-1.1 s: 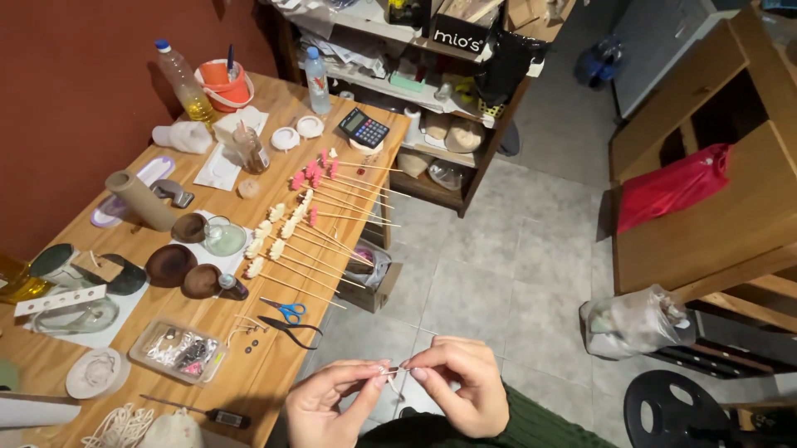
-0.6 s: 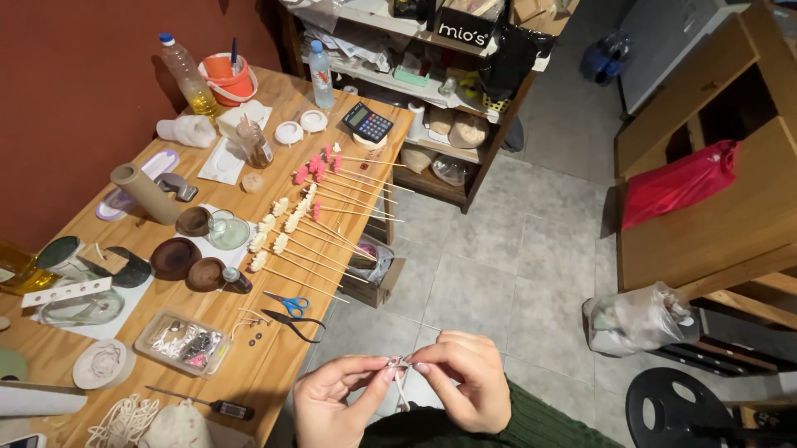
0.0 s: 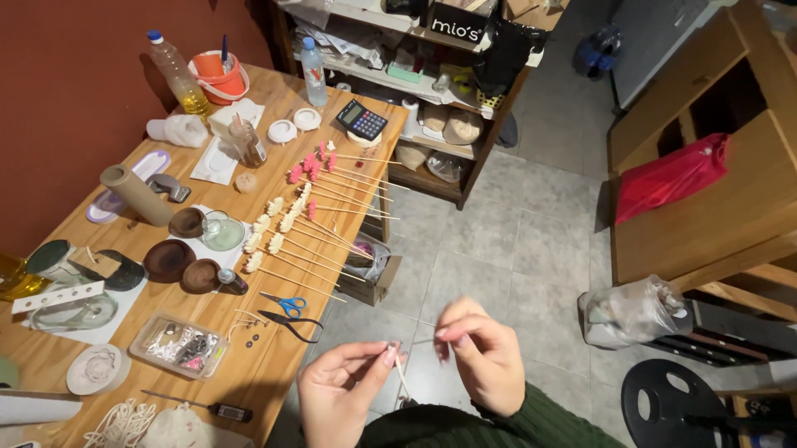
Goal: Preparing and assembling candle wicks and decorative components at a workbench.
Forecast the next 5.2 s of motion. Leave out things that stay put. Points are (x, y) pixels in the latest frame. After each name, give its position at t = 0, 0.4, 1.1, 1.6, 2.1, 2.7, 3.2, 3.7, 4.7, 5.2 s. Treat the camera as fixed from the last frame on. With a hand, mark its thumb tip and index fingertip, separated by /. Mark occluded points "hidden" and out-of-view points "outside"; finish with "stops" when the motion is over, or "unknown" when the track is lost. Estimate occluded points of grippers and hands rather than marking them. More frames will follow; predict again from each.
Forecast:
short white candle wick with metal tab: (401, 373) (413, 365) (411, 367) (407, 362) (410, 357) (408, 358) (412, 372) (412, 370) stops
right hand: (453, 338)/(441, 340) (443, 334)/(443, 322) (428, 342)/(431, 337) (414, 363)/(412, 358) (427, 341)/(429, 337) (414, 358)/(414, 354) (435, 351)/(440, 345) (421, 362)/(424, 361) (421, 357)/(424, 357) (417, 364)/(420, 362)

